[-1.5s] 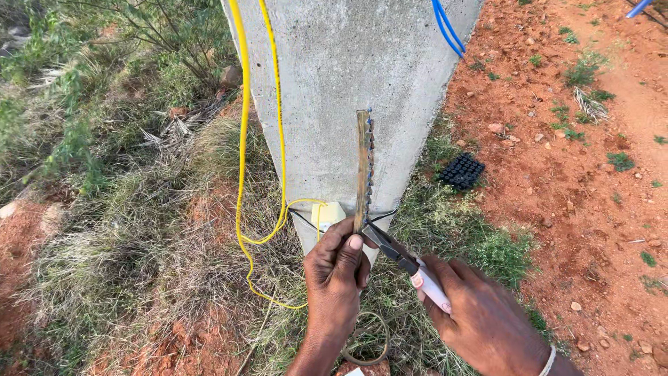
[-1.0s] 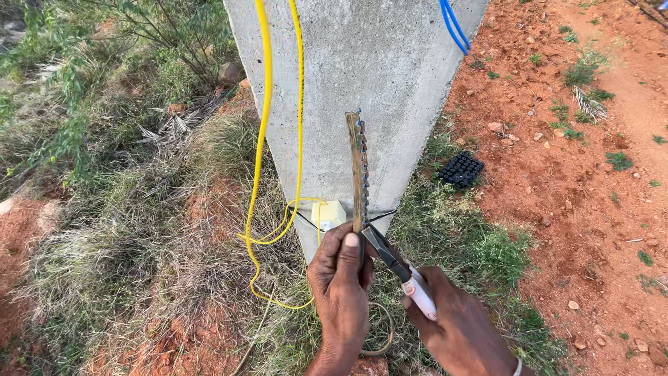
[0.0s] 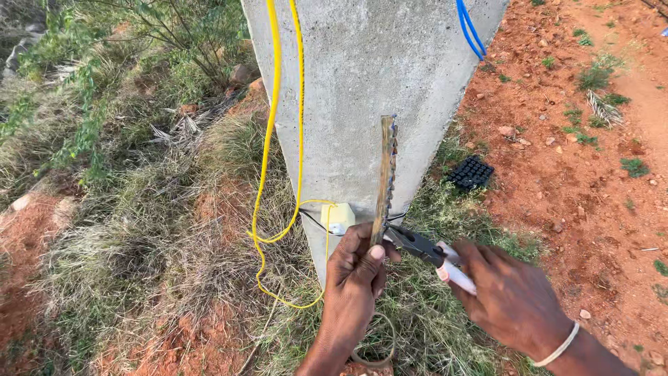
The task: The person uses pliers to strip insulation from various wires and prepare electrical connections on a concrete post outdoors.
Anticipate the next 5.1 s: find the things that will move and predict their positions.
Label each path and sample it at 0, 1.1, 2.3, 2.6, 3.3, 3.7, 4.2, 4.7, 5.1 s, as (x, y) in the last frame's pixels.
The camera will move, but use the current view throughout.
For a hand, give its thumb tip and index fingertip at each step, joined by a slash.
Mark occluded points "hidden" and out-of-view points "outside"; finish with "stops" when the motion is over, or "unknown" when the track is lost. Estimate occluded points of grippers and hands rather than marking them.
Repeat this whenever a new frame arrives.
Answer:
pliers with pink handles: (438, 258) (425, 282) (440, 281) (424, 298) (430, 283) (430, 282) (427, 283) (422, 286) (418, 287)
flat brown sheathed cable: (380, 221) (376, 218) (396, 221) (387, 217) (381, 210) (381, 211) (377, 209) stops
right hand: (449, 284)/(452, 243) (438, 313)/(447, 289) (445, 301)/(451, 265) (422, 334)/(414, 314) (436, 319)/(437, 269) (443, 317)/(445, 266) (458, 334)/(453, 276) (454, 338)/(448, 277) (444, 335)/(440, 287)

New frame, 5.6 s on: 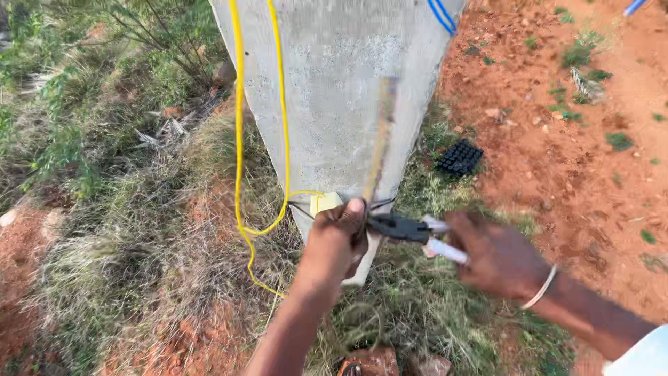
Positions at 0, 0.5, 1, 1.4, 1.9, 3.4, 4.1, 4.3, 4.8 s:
pliers with pink handles: (428, 233) (434, 220) (418, 252) (412, 257) (410, 257) (407, 245) (407, 252) (408, 254) (422, 239)
flat brown sheathed cable: (372, 188) (374, 186) (369, 180) (367, 181) (366, 179) (355, 174) (358, 174) (361, 176) (388, 187)
left hand: (359, 200)/(367, 233) (362, 230)/(374, 220) (361, 224)/(366, 207) (359, 226)/(362, 209) (356, 224)/(361, 209) (349, 218)/(354, 204) (351, 219)/(356, 206) (352, 219)/(361, 209) (359, 213)/(366, 242)
right hand: (460, 254)/(441, 220) (456, 245)/(452, 200) (424, 283)/(429, 243) (422, 284)/(429, 249) (416, 287)/(423, 270) (418, 271)/(419, 226) (422, 282)/(425, 253) (424, 285)/(426, 263) (449, 259)/(445, 222)

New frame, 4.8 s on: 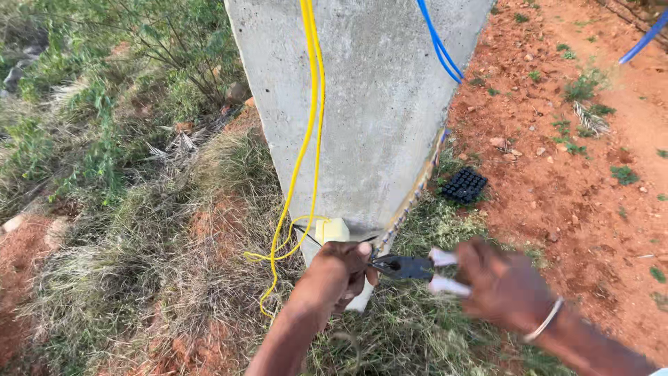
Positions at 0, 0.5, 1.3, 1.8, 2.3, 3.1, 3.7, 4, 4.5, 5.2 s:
pliers with pink handles: (431, 270) (433, 268) (427, 286) (421, 290) (414, 291) (437, 236) (438, 239) (433, 247) (428, 267) (422, 276)
flat brown sheathed cable: (399, 217) (378, 200) (385, 197) (381, 191) (376, 187) (391, 188) (384, 172) (380, 168) (377, 171) (374, 172)
left hand: (368, 242)/(374, 272) (368, 253)/(382, 248) (372, 251)/(378, 239) (371, 249)/(376, 237) (368, 249)/(372, 235) (369, 220)/(373, 246) (369, 236)/(378, 220) (369, 234)/(376, 217) (368, 236)/(374, 221) (365, 242)/(369, 227)
right hand: (458, 293)/(454, 254) (451, 293)/(448, 253) (445, 322)/(442, 271) (443, 333)/(435, 276) (422, 324)/(422, 286) (477, 248)/(458, 211) (454, 262)/(454, 219) (454, 278)/(443, 227) (439, 299)/(434, 253) (433, 310)/(434, 281)

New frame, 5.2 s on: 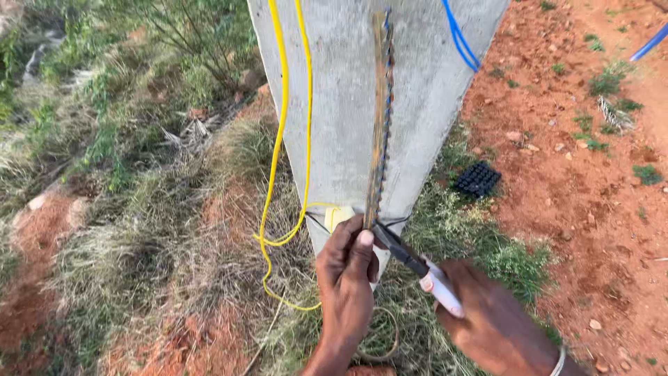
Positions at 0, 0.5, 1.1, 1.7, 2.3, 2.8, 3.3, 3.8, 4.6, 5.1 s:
pliers with pink handles: (424, 272) (422, 260) (428, 258) (438, 187) (396, 218) (428, 286) (427, 290) (431, 255) (416, 278) (360, 229)
flat brown sheathed cable: (378, 165) (366, 183) (383, 191) (393, 231) (368, 214) (375, 233) (365, 244) (371, 233) (350, 269) (336, 263)
left hand: (367, 235)/(372, 221) (354, 221)/(367, 251) (368, 230)/(382, 245) (377, 253)/(388, 271) (361, 186)/(374, 188) (377, 206)/(397, 216) (382, 217)/(393, 232) (384, 206)/(392, 223) (378, 204)/(392, 232) (324, 141)/(335, 159)
right hand: (434, 305)/(436, 277) (447, 292)/(437, 246) (448, 278)/(434, 234) (401, 220)/(403, 198) (381, 251)/(380, 236) (464, 334)/(409, 309) (454, 331)/(411, 316) (437, 271)/(441, 238) (429, 324)/(405, 307) (367, 274)/(366, 236)

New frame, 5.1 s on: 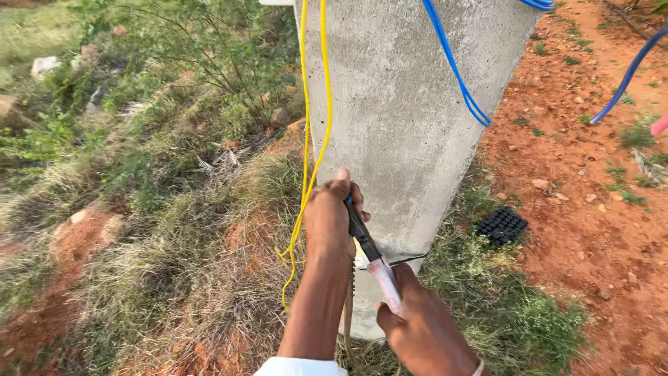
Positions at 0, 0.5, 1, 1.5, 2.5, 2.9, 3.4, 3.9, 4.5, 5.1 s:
pliers with pink handles: (375, 260) (348, 247) (336, 260) (324, 239) (336, 276) (346, 281) (335, 270) (322, 268) (357, 266) (383, 268)
flat brown sheathed cable: (350, 292) (333, 289) (321, 293) (319, 297) (311, 287) (313, 296) (314, 311) (315, 312) (314, 298) (322, 313)
left hand: (345, 173)/(355, 190) (320, 164)/(326, 180) (297, 177)/(307, 193) (298, 175)/(306, 184) (302, 198)/(315, 217) (308, 204)/(321, 225) (311, 205)/(317, 224) (298, 208)/(305, 220) (315, 241)/(322, 239) (325, 241)/(333, 236)
right hand: (380, 306)/(381, 268) (361, 301)/(369, 277) (347, 314)/(349, 296) (335, 286)/(341, 285) (351, 318)/(329, 298) (366, 321)/(337, 300) (349, 313)/(351, 281) (341, 307)/(352, 282) (389, 290)/(350, 287) (401, 303)/(386, 253)

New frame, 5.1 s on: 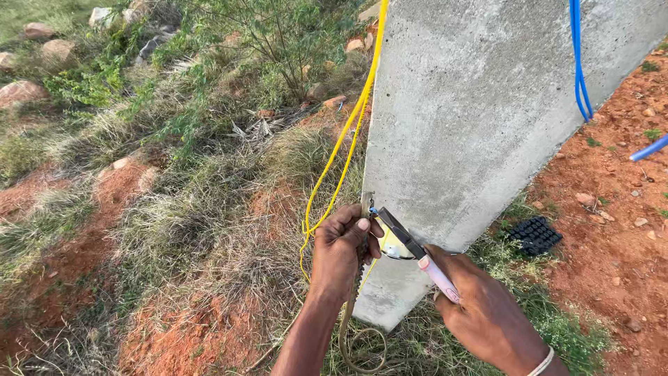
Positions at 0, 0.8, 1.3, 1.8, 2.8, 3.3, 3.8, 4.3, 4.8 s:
pliers with pink handles: (423, 258) (425, 256) (433, 257) (443, 245) (395, 297) (395, 285) (387, 283) (386, 270) (350, 271)
flat brown sheathed cable: (353, 292) (356, 300) (361, 292) (365, 301) (365, 291) (330, 295) (338, 285) (336, 299) (333, 302)
left hand: (365, 221)/(374, 218) (371, 226)/(381, 218) (374, 230)/(383, 218) (372, 205)/(384, 228) (357, 209)/(390, 226) (356, 198)/(368, 215) (355, 201)/(368, 221) (357, 193)/(368, 221) (314, 202)/(317, 208)
right hand: (436, 297)/(427, 244) (452, 298)/(446, 236) (468, 293)/(457, 240) (477, 270)/(459, 222) (403, 323)/(379, 310) (408, 323)/(375, 294) (402, 330)/(374, 297) (384, 307)/(382, 289) (373, 297)/(378, 270)

